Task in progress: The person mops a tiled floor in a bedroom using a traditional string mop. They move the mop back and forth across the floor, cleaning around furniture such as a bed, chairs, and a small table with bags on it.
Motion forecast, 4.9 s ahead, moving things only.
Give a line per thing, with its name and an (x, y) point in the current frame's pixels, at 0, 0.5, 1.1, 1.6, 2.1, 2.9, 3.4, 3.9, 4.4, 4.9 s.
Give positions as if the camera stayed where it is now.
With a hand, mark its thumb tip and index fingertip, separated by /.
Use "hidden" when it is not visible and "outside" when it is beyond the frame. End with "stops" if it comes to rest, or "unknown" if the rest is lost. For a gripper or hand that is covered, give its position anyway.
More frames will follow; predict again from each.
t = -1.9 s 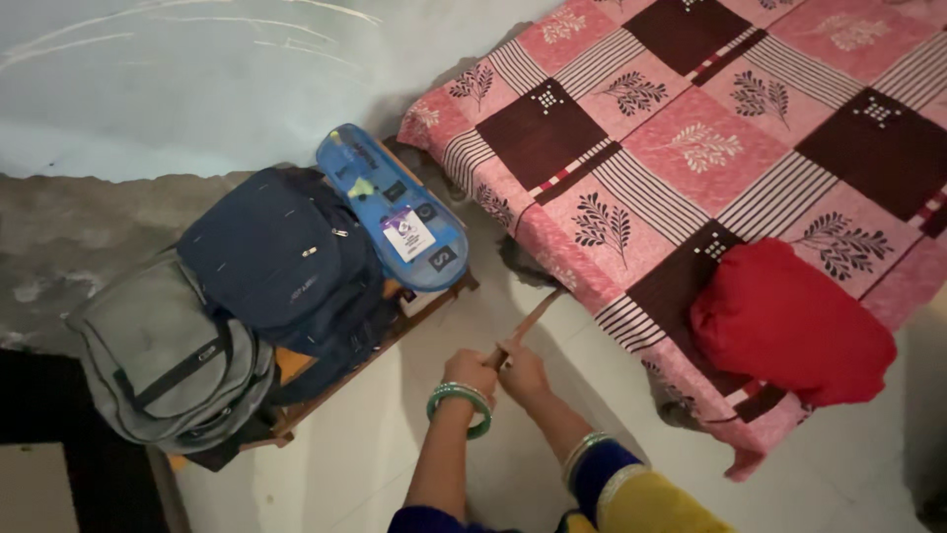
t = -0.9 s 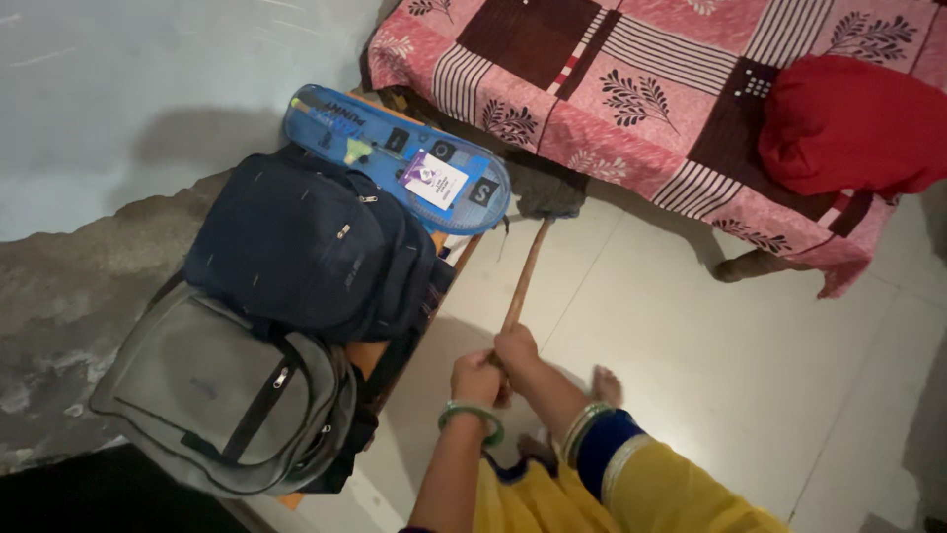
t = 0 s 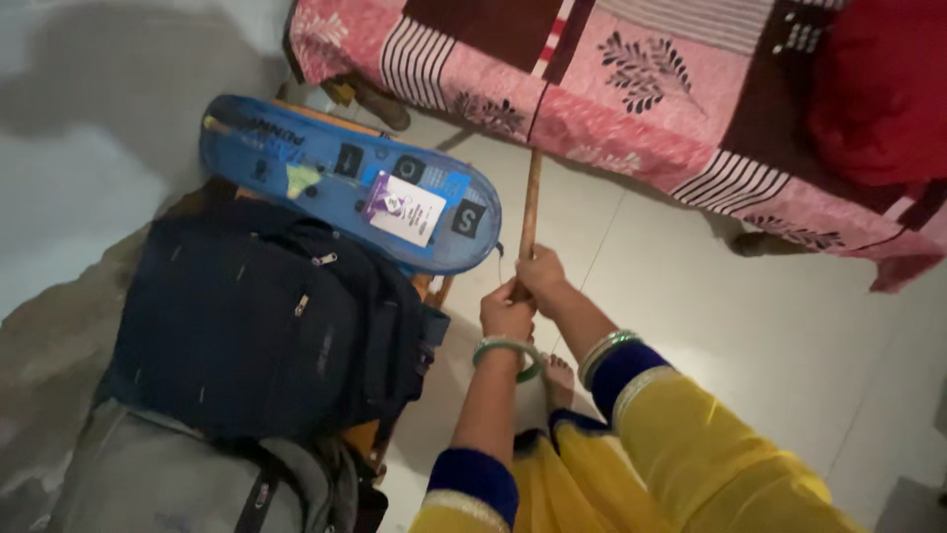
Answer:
string mop with wooden handle: (531, 200) (515, 222) (500, 327) (519, 290) (540, 193) (541, 208) (535, 272) (535, 193) (538, 215) (568, 269)
left hand: (533, 295)/(530, 275) (516, 325)/(518, 313) (505, 467)/(498, 435) (520, 414)/(513, 386) (557, 303)/(545, 265) (553, 287)/(546, 276) (549, 392)/(540, 367) (556, 233)/(543, 219) (548, 269)/(555, 254) (561, 405)/(585, 389)
right hand: (517, 261)/(521, 254) (511, 292)/(512, 287) (497, 419)/(500, 402) (514, 392)/(507, 387) (546, 267)/(543, 261) (543, 278)/(541, 269) (540, 365)/(549, 347) (536, 217)/(536, 213) (548, 261)/(550, 240) (574, 388)/(573, 372)

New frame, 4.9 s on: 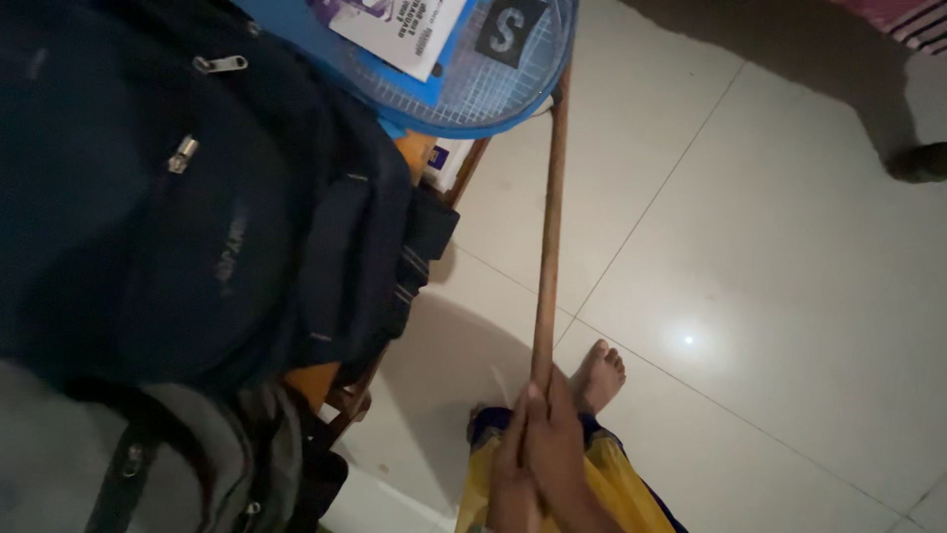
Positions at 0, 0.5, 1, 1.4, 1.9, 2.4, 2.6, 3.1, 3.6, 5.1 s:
string mop with wooden handle: (552, 230) (554, 155) (572, 120) (587, 194) (576, 256) (633, 116) (642, 109) (594, 193) (580, 234) (641, 265)
left hand: (514, 411)/(550, 393) (530, 304)/(525, 278) (574, 178)/(559, 156) (570, 333)/(561, 306) (531, 477)/(526, 437) (605, 186)/(598, 165) (610, 189)/(609, 143) (528, 372)/(526, 329) (485, 449)/(490, 404) (521, 451)/(529, 394)
right hand: (534, 390)/(538, 369) (529, 275)/(541, 256) (563, 152)/(559, 148) (562, 304)/(569, 289) (527, 442)/(552, 413) (601, 165)/(594, 163) (617, 149)/(610, 149) (532, 334)/(550, 320) (495, 408)/(507, 383) (558, 398)/(572, 398)

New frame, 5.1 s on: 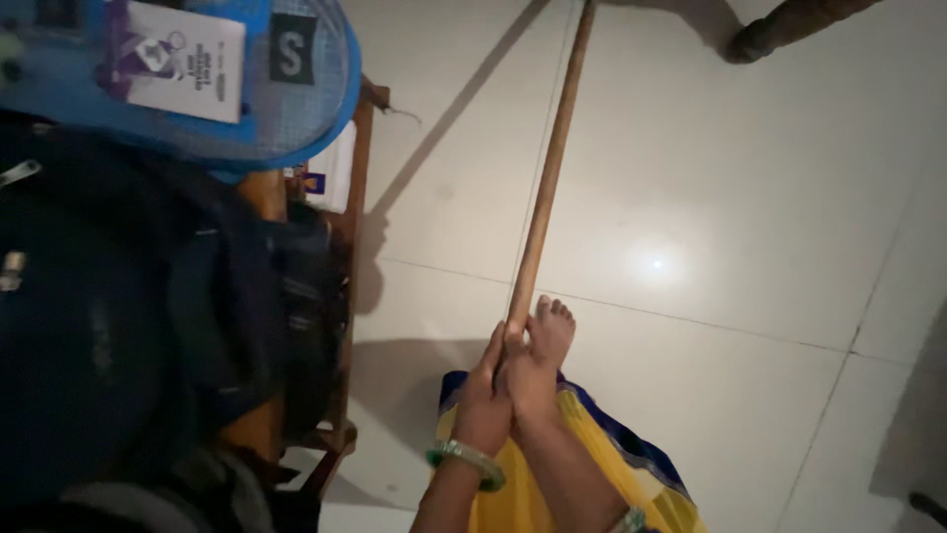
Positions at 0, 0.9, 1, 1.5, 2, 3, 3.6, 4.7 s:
string mop with wooden handle: (555, 155) (644, 40) (642, 41) (596, 130) (563, 175) (664, 41) (631, 152) (786, 58)
left hand: (509, 372)/(499, 319) (626, 117)/(612, 79) (628, 115)/(611, 79) (557, 285)/(547, 240) (517, 353)/(511, 306) (642, 121)/(629, 79) (587, 319)/(570, 278) (750, 143)/(733, 106)
right hand: (520, 309)/(533, 304) (628, 78)/(613, 84) (632, 77)/(616, 85) (558, 242)/(548, 236) (521, 308)/(514, 302) (646, 76)/(631, 82) (581, 282)/(580, 268) (754, 108)/(728, 117)

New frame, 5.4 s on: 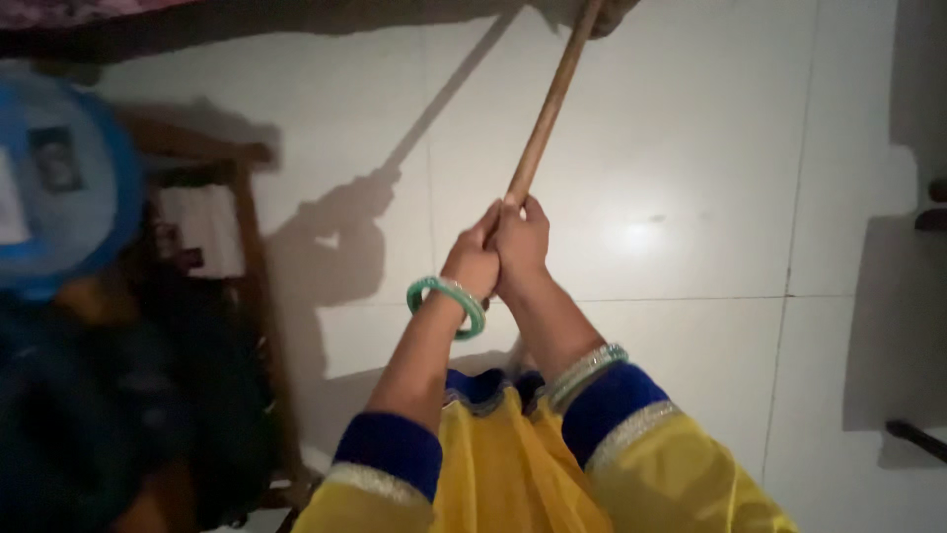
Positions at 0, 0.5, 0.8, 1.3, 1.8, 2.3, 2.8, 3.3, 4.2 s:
string mop with wooden handle: (552, 104) (412, 206) (294, 271) (307, 264) (428, 187) (387, 218) (294, 325) (221, 444) outside
left hand: (500, 235)/(503, 190) (377, 376)/(374, 339) (296, 435)/(294, 392) (324, 353)/(313, 312) (435, 234)/(420, 197) (386, 285)/(374, 255) (326, 449)/(316, 414) outside/(284, 528) outside
right hand: (509, 196)/(508, 193) (382, 336)/(382, 331) (297, 386)/(301, 378) (319, 307)/(317, 306) (429, 196)/(435, 173) (385, 229)/(398, 200) (312, 387)/(340, 339) (264, 518)/(291, 444) outside

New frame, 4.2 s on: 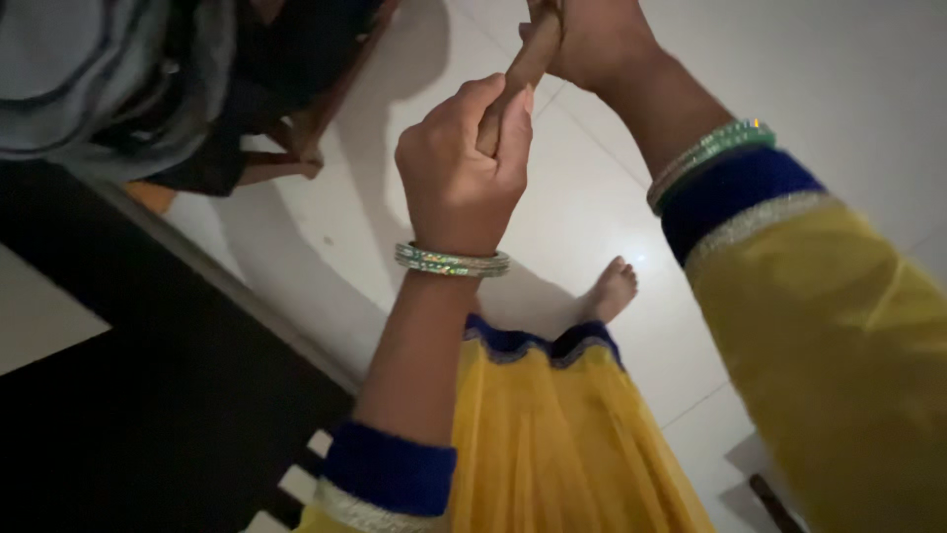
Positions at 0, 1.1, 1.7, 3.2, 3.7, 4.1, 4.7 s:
string mop with wooden handle: (533, 56) (908, 113) (613, 133) (832, 131) (725, 175) (550, 191) (369, 243)
left hand: (524, 92)/(502, 77) outside/(944, 149) (694, 223)/(655, 234) (873, 232)/(828, 247) (759, 307)/(746, 311) (613, 324)/(588, 339) (428, 376)/(426, 406)
right hand: (532, 36)/(545, 34) (820, 65)/(870, 65) (538, 131)/(584, 112) (786, 117)/(784, 133) (662, 182)/(690, 188) (523, 161)/(546, 153) (388, 245)/(410, 225)

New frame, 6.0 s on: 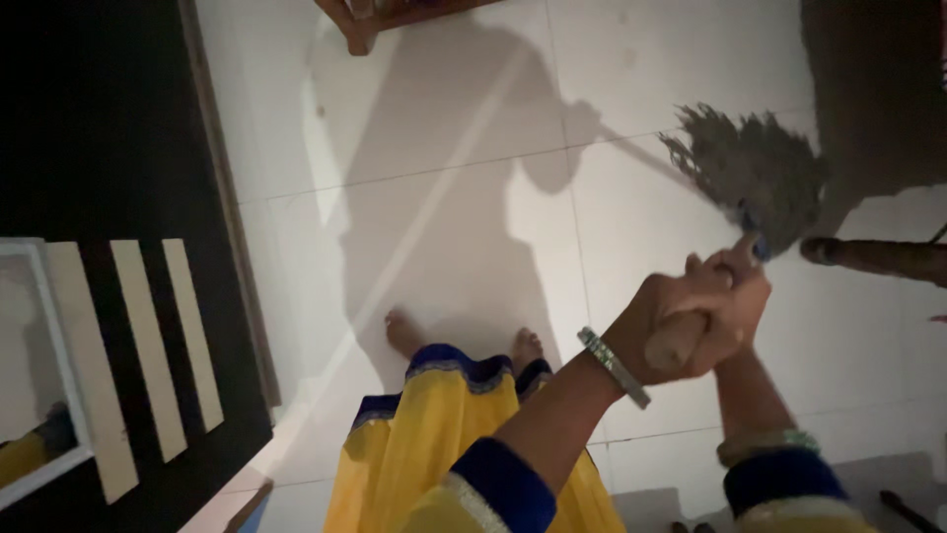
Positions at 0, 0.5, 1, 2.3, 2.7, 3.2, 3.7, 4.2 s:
string mop with wooden handle: (746, 249) (691, 227) (471, 168) (579, 48) outside outside outside outside
left hand: (741, 337)/(726, 328) (687, 276)/(668, 292) (469, 256)/(454, 276) (607, 162)/(585, 172) (587, 44)/(570, 55) (482, 133)/(471, 140) (544, 126)/(539, 156) outside/(560, 6)
right hand: (690, 258)/(705, 270) (631, 216)/(640, 229) (442, 155)/(465, 165) (581, 81)/(579, 70) (546, 30)/(571, 31) (430, 110)/(440, 96) (498, 90)/(500, 81) outside

